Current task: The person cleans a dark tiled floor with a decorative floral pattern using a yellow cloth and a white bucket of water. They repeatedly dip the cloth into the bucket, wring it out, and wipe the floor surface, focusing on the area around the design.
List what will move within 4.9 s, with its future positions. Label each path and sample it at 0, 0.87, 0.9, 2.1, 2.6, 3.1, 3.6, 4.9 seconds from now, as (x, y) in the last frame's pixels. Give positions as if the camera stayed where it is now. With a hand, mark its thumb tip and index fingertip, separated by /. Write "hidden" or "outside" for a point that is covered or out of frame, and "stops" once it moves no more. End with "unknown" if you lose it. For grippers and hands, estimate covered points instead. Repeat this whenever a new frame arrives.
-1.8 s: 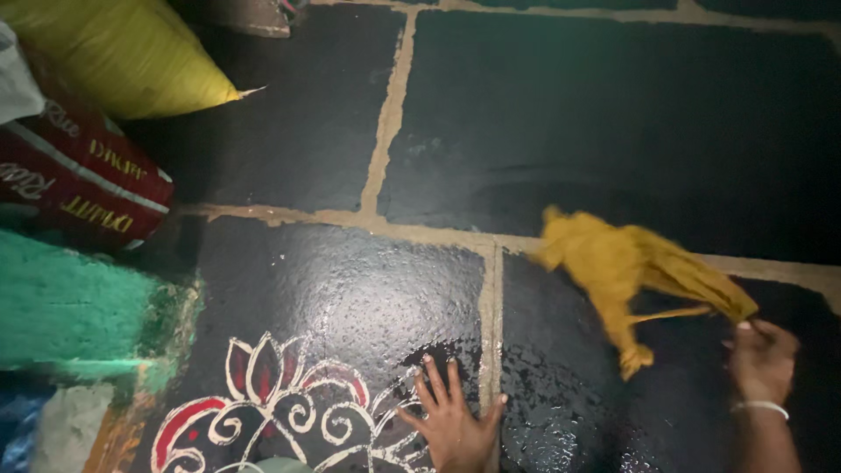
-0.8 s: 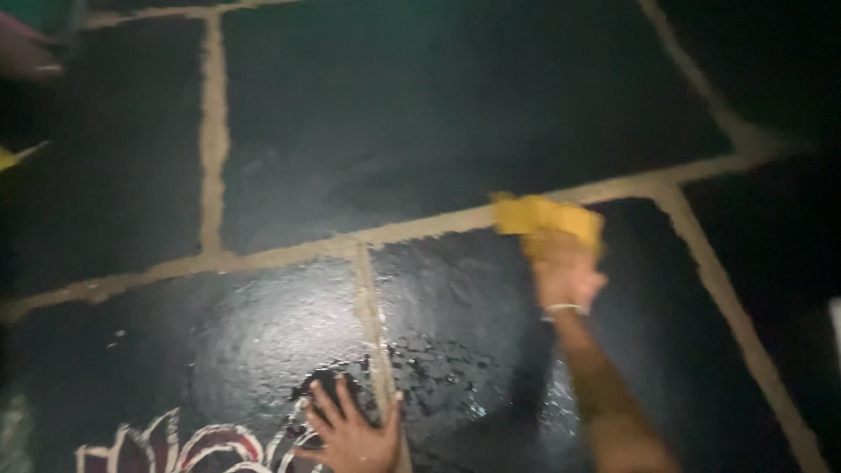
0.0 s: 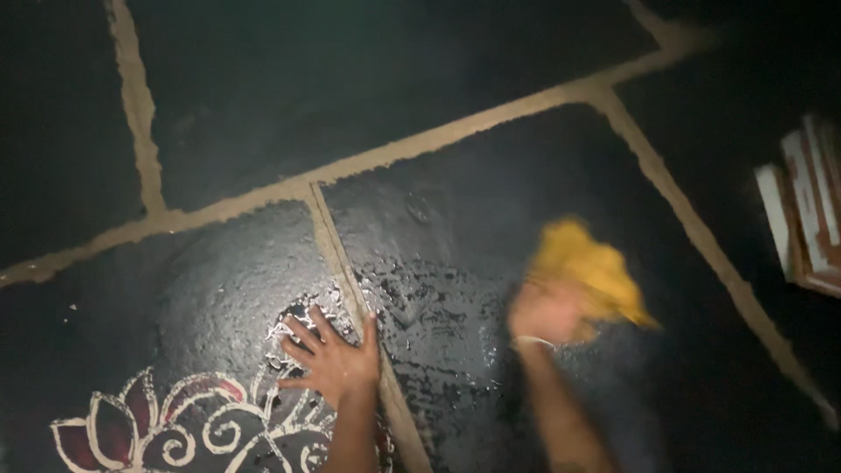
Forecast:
yellow cloth: (587, 272) (781, 355) (792, 368) (519, 468) (712, 416) (439, 261) (347, 288) (508, 455)
left hand: (369, 315)/(309, 308) (364, 384)/(303, 341) (367, 393)/(308, 347) outside/(395, 402) outside/(365, 437) outside/(369, 471) outside/(385, 454) outside
right hand: (500, 287)/(513, 264) (745, 382)/(774, 365) (760, 394)/(791, 378) (546, 468)/(534, 430) (698, 418)/(743, 411) (387, 288)/(418, 245) (345, 345)/(322, 309) (547, 434)/(534, 407)

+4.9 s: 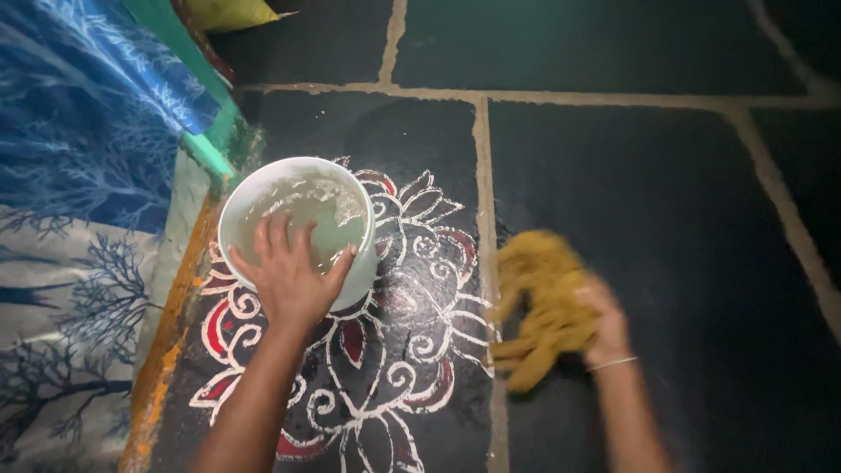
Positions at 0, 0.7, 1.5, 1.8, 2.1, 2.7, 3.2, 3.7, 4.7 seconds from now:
yellow cloth: (541, 305) (408, 258) (735, 384) (671, 296) (474, 210) (372, 400) (486, 243) (483, 235) (461, 404)
white plastic bucket: (298, 236) (301, 231) (298, 244) (300, 237) (301, 234) (302, 241) (309, 225) (308, 255) outside
left hand: (352, 255)/(309, 227) (365, 264)/(322, 236) (365, 271)/(322, 242) (371, 270)/(329, 243) (373, 271)/(331, 247) (370, 294)/(338, 265) (374, 287)/(345, 281) (349, 327)/(334, 307) outside
right hand: (580, 292)/(576, 278) (392, 291)/(401, 264) (709, 383)/(755, 385) (620, 300)/(643, 299) (459, 239)/(473, 224) (379, 441)/(370, 414) (486, 252)/(490, 230) (486, 250)/(488, 229) (459, 430)/(465, 398)

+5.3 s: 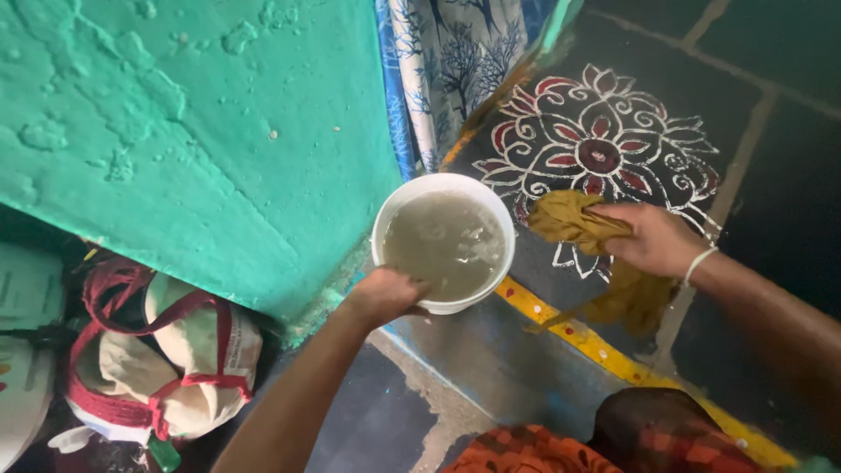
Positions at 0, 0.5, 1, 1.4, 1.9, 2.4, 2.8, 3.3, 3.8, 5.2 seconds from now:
yellow cloth: (598, 243) (480, 242) (408, 295) (448, 261) (587, 279) (743, 382) (507, 239) (649, 142) (542, 118) (536, 288)
white plastic bucket: (443, 243) (409, 269) (361, 266) stops
left hand: (428, 321)/(423, 290) (371, 337)/(369, 312) (324, 314)/(347, 304) (403, 222)/(408, 200) (467, 217)/(474, 206) (510, 269)/(482, 238) (494, 269)/(465, 243) (479, 269)/(451, 249) (486, 265)/(456, 245) (486, 303)/(467, 280)
right hand: (603, 249)/(586, 210) (493, 245)/(464, 206) (419, 302)/(394, 292) (447, 249)/(421, 223) (635, 304)/(615, 265) (726, 403)/(747, 383) (500, 240)/(494, 230) (646, 143)/(665, 131) (521, 108)/(525, 108) (527, 303)/(521, 285)

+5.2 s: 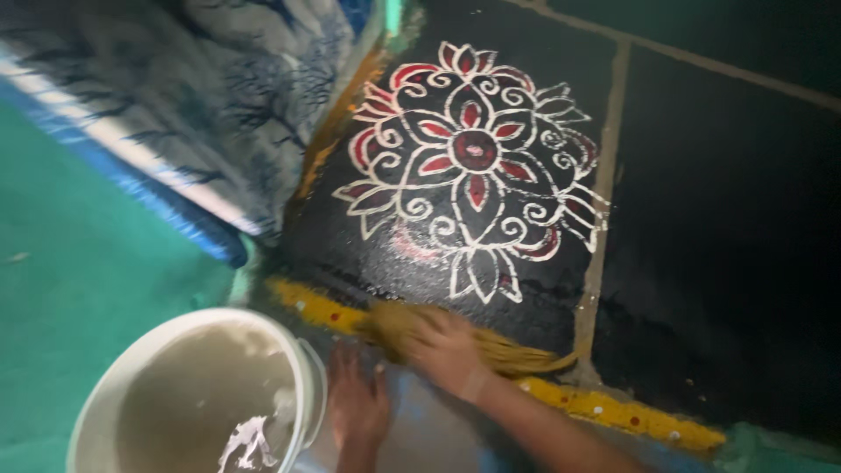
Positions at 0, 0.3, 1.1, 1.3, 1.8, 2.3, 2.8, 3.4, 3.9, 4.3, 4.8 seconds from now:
yellow cloth: (427, 338) (385, 284) (735, 364) (582, 298) (737, 326) (549, 353) (477, 421) (392, 428) outside (197, 440) (260, 438)
white plastic bucket: (200, 401) (200, 401) (200, 401) (200, 401) (200, 401) (200, 401) (208, 392) (223, 407) outside stops
left hand: (380, 368)/(353, 344) (377, 368)/(349, 343) (472, 395)/(429, 302) (467, 397)/(428, 302) (464, 393)/(426, 303) (440, 369)/(430, 310) (320, 400)/(300, 379) (297, 472)/(277, 456) outside/(129, 464) (209, 449)/(190, 418) (261, 465)/(251, 440)
right hand: (422, 358)/(410, 340) (404, 294)/(393, 279) (713, 342)/(750, 348) (549, 312)/(563, 297) (751, 331)/(780, 325) (537, 376)/(549, 352) (479, 428)/(479, 421) (442, 428)/(422, 408) (218, 467)/(170, 467) (250, 468)/(230, 452) (284, 428)/(288, 414)

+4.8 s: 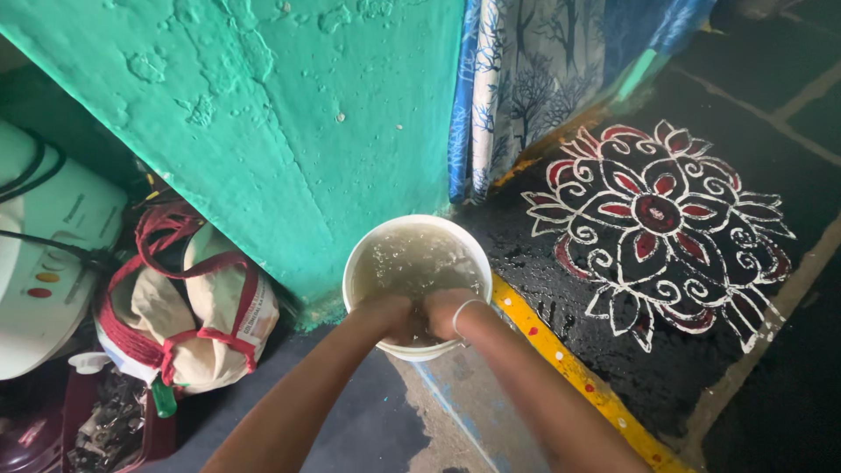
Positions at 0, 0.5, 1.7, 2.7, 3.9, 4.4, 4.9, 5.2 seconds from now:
yellow cloth: (417, 319) (422, 274) (414, 294) (425, 207) (376, 346) (298, 394) (286, 391) (287, 382)
white plastic bucket: (417, 286) (417, 286) (417, 286) (417, 286) (382, 310) (316, 364) (310, 373) (309, 371)
left hand: (413, 335)/(408, 318) (414, 258)/(401, 257) (395, 321)/(397, 306) (440, 98)/(442, 93) (332, 383)/(338, 382) (253, 435)/(259, 436) (245, 447)/(244, 451) (249, 447)/(253, 448)
right hand: (437, 322)/(439, 317) (422, 275)/(441, 239) (428, 299)/(426, 280) (417, 317)/(411, 294) (412, 353)/(413, 342) (349, 412)/(353, 404) (331, 423)/(334, 416) (332, 410)/(338, 408)

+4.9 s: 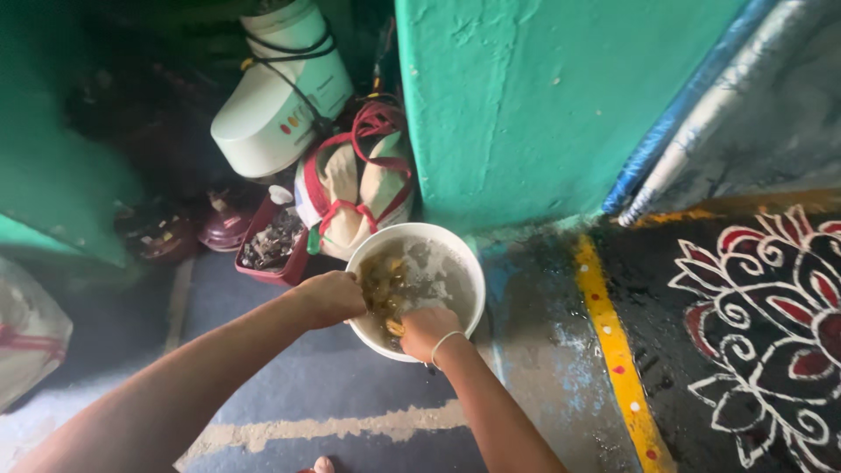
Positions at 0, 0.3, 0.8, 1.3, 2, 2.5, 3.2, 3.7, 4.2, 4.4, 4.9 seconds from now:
yellow cloth: (389, 296) (392, 290) (402, 304) (415, 316) (376, 215) (433, 267) (452, 269) (409, 306) (431, 289) (444, 266) (423, 262)
left hand: (345, 314)/(343, 317) (347, 316)/(349, 319) (377, 301)/(398, 291) (408, 301)/(415, 296) (392, 237)/(413, 233) (408, 290)/(415, 261) (394, 313)/(417, 260) (391, 308)/(408, 256) (404, 298)/(418, 259) (407, 301)/(417, 257) (408, 306)/(414, 252)
right hand: (407, 339)/(411, 337) (413, 331)/(416, 334) (409, 332)/(413, 293) (431, 328)/(420, 310) (413, 183)/(398, 149) (435, 228)/(436, 207) (433, 234)/(438, 197) (426, 319)/(423, 303) (425, 279)/(422, 266) (431, 222)/(423, 200) (391, 229)/(383, 204)

